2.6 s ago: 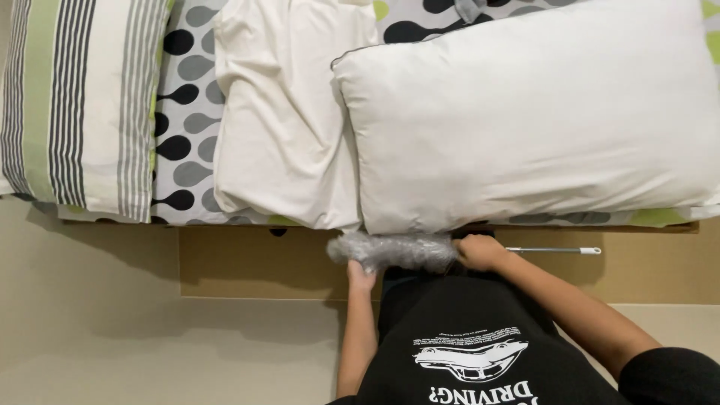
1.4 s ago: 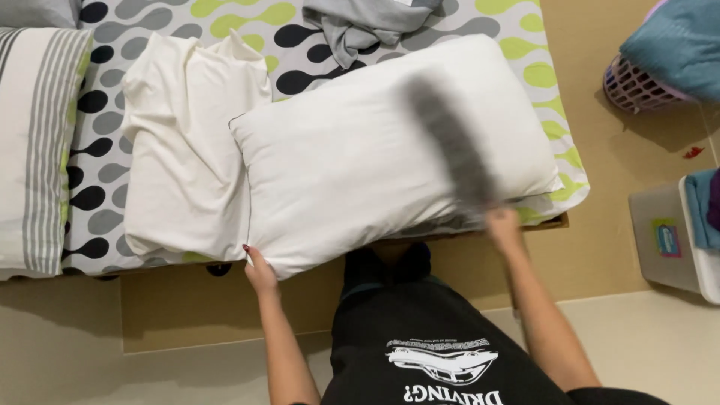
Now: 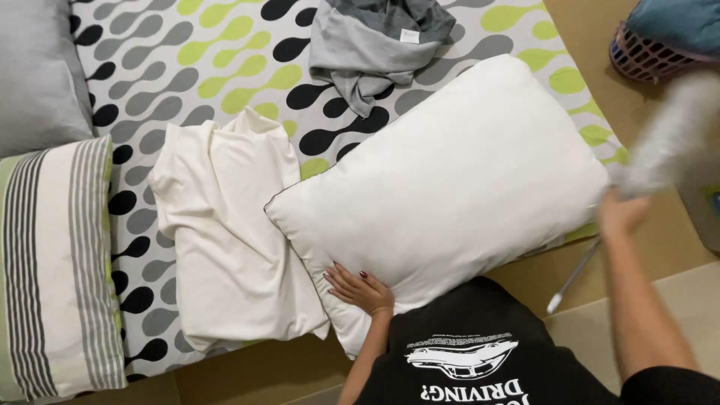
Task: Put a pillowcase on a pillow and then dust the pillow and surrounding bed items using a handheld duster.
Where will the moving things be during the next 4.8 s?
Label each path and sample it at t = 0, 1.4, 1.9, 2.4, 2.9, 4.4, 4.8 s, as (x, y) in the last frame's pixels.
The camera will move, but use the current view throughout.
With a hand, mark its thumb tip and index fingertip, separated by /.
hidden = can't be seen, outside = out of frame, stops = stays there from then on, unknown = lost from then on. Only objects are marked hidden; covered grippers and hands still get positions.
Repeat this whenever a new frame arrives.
white pillow: (439, 191) (439, 221) (404, 146) (396, 123) (414, 116) (421, 162) (428, 152)
grey fluffy duster: (644, 169) (578, 120) (705, 34) (594, 94) (418, 203) (581, 166) (359, 279)
left hand: (364, 274)/(335, 268) (299, 230)/(291, 249) (202, 261)/(206, 224) (343, 255)/(331, 256) (341, 239)/(338, 243) (353, 289)/(358, 294) (355, 289)/(353, 294)
right hand: (608, 191)/(620, 196) (568, 147)/(588, 157) (638, 83)/(664, 78) (540, 157)/(542, 152) (447, 257)/(450, 234) (548, 184)/(537, 201) (397, 264)/(390, 247)

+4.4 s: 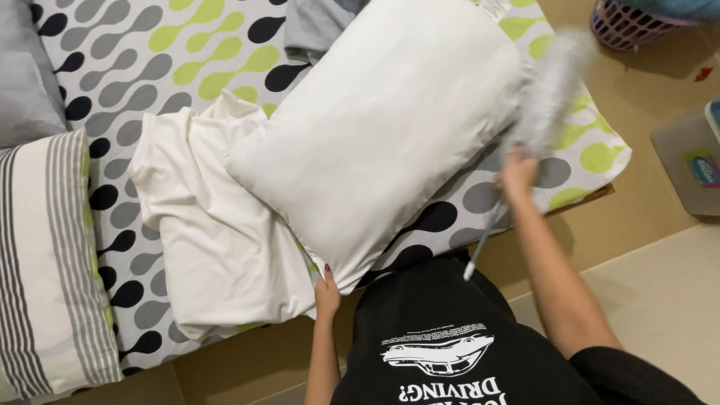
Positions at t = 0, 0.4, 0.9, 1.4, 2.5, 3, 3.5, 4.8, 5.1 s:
white pillow: (377, 129) (386, 121) (375, 125) (404, 85) (363, 89) (363, 89) (363, 89) (393, 65) (391, 55)
grey fluffy duster: (538, 124) (327, 254) (573, 83) (375, 67) (316, 113) (322, 167) (353, 227) (475, 74) (591, 28)
left hand: (326, 267)/(334, 273) (331, 269)/(331, 275) (312, 257)/(289, 257) (380, 211)/(322, 230) (374, 311)/(373, 295) (373, 306)/(372, 296) (319, 272)/(313, 275) (371, 174)/(332, 164) (367, 173)/(325, 163)
right hand: (508, 146)/(500, 164) (363, 235)/(356, 220) (543, 107)/(543, 127) (410, 120)/(394, 96) (385, 167)/(354, 153) (399, 184)/(364, 169) (412, 220)/(389, 208) (511, 109)/(510, 109) (569, 65)/(571, 74)

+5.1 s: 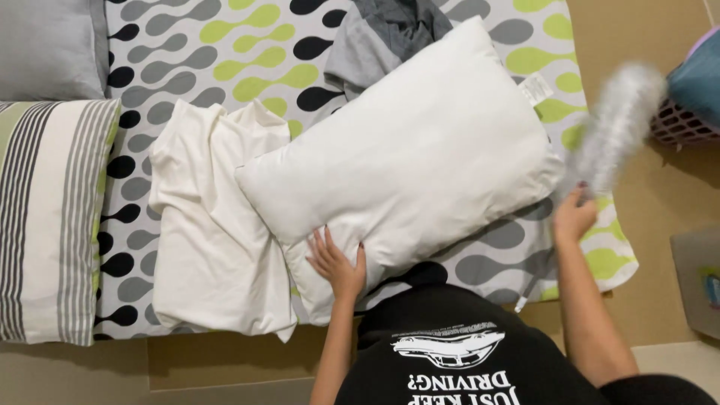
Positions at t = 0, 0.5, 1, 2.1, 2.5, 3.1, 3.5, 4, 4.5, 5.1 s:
white pillow: (399, 169) (403, 185) (406, 175) (409, 184) (413, 189) (405, 190) (417, 186) (407, 198) (409, 201) (414, 191)
grey fluffy duster: (600, 158) (444, 163) (437, 146) (579, 210) (382, 261) (530, 209) (482, 256) (491, 216) (504, 173) (556, 207)
left hand: (361, 245)/(323, 227) (383, 224)/(317, 201) (384, 222)/(314, 199) (317, 261)/(288, 286) (309, 265)/(312, 269) (332, 276)/(333, 286) (346, 289)/(350, 303) (336, 259)/(287, 258) (365, 259)/(309, 254) (355, 246)/(305, 248)
right hand: (572, 185)/(574, 192) (493, 182)/(487, 169) (498, 164)/(500, 158) (563, 243)/(561, 253) (446, 286)/(440, 275) (521, 256)/(519, 276) (524, 289)/(526, 276) (500, 271)/(502, 276) (533, 220)/(533, 228) (557, 241)/(553, 254)

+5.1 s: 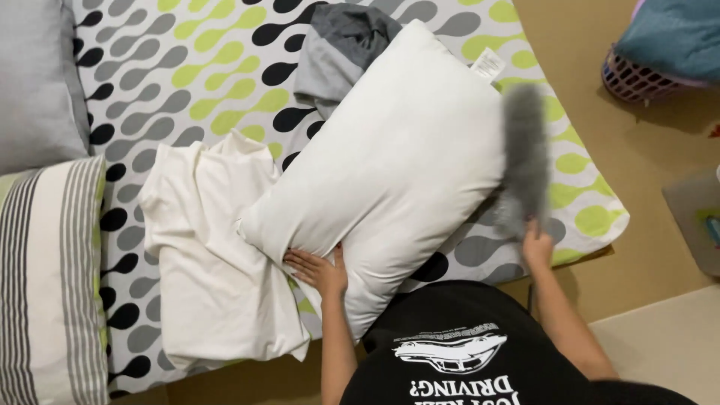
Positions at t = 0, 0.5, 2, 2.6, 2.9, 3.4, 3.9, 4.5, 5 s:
white pillow: (380, 177) (380, 180) (365, 185) (348, 188) (348, 188) (351, 204) (334, 207) (330, 213) (319, 216)
grey fluffy duster: (525, 186) (505, 182) (392, 166) (284, 197) (235, 206) (388, 258) (284, 266) (355, 304) (296, 333)
left hand: (339, 244)/(290, 252) (336, 245)/(288, 253) (335, 248)/(289, 249) (301, 242)/(292, 230) (245, 219)/(259, 217) (337, 283)/(342, 264) (294, 324)/(292, 319) (335, 355)/(328, 349) (315, 365)/(319, 373)
right hand: (531, 217)/(531, 231) (528, 216)/(530, 226) (421, 207)/(420, 206) (337, 256)/(320, 231) (333, 281)/(313, 251) (363, 260)/(352, 232) (362, 260)/(352, 234) (357, 259)/(347, 233) (358, 259)/(346, 235)

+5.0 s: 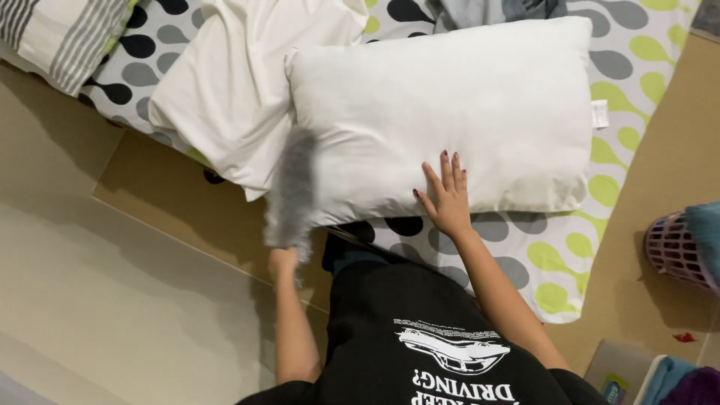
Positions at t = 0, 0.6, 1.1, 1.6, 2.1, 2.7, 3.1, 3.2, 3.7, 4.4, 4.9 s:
white pillow: (441, 124) (441, 110) (450, 106) (504, 107) (504, 107) (507, 117) (506, 117) (503, 117) (518, 124) (517, 126) (522, 114)
grey fluffy duster: (290, 208) (290, 188) (336, 161) (333, 83) (481, 123) (450, 193) (598, 271) (594, 218) (612, 303) (596, 181) (412, 181)
left hand: (289, 246)/(286, 254) (304, 230)/(301, 235) (330, 206)/(325, 212) (347, 162)/(346, 159) (434, 187)/(412, 133) (420, 199)/(397, 145) (421, 201)/(398, 146) (419, 201)/(396, 147) (424, 201)/(401, 148) (420, 202)/(399, 150) (418, 200)/(395, 151)
right hand: (417, 191)/(424, 162) (421, 195)/(427, 164) (423, 200)/(430, 168) (403, 201)/(413, 167) (521, 195)/(518, 195) (496, 240)/(497, 243) (569, 275)/(559, 282) (540, 267)/(533, 273) (584, 306)/(573, 309) (575, 237)/(572, 236) (468, 207)/(463, 194)

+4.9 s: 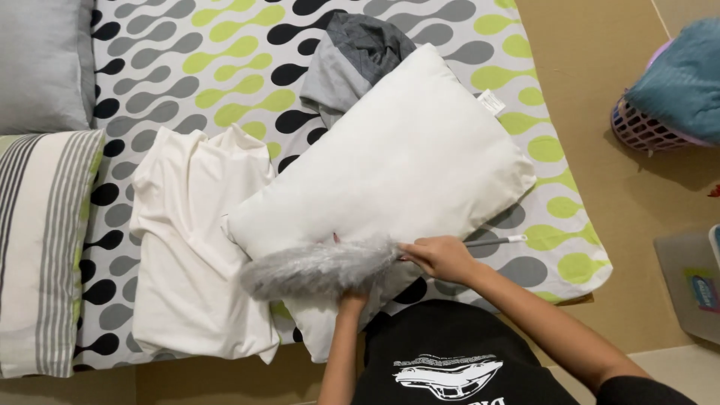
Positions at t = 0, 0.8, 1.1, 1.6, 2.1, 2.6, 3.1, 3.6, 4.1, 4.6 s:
white pillow: (380, 189) (379, 179) (380, 185) (393, 184) (401, 194) (394, 199) (376, 215) (367, 199) (342, 229) (360, 224)
grey fluffy duster: (360, 261) (378, 276) (566, 170) (490, 207) (451, 228) (529, 209) (482, 173) (367, 289) (373, 226) (311, 252)
left hand: (381, 264)/(335, 241) (382, 265)/(340, 244) (385, 261)/(337, 236) (382, 257)/(338, 235) (381, 257)/(339, 236) (375, 253)/(340, 237) (357, 307)/(331, 282) (347, 336)/(326, 333) (329, 350)/(327, 345) (356, 376)/(354, 369)
right hand: (417, 250)/(406, 243) (438, 262)/(430, 254) (545, 212)/(543, 216) (516, 257)/(513, 262) (503, 266)/(501, 268) (522, 267)/(520, 274) (522, 223)/(520, 229) (430, 307)/(420, 295) (416, 286)/(420, 278) (389, 281)/(378, 265)

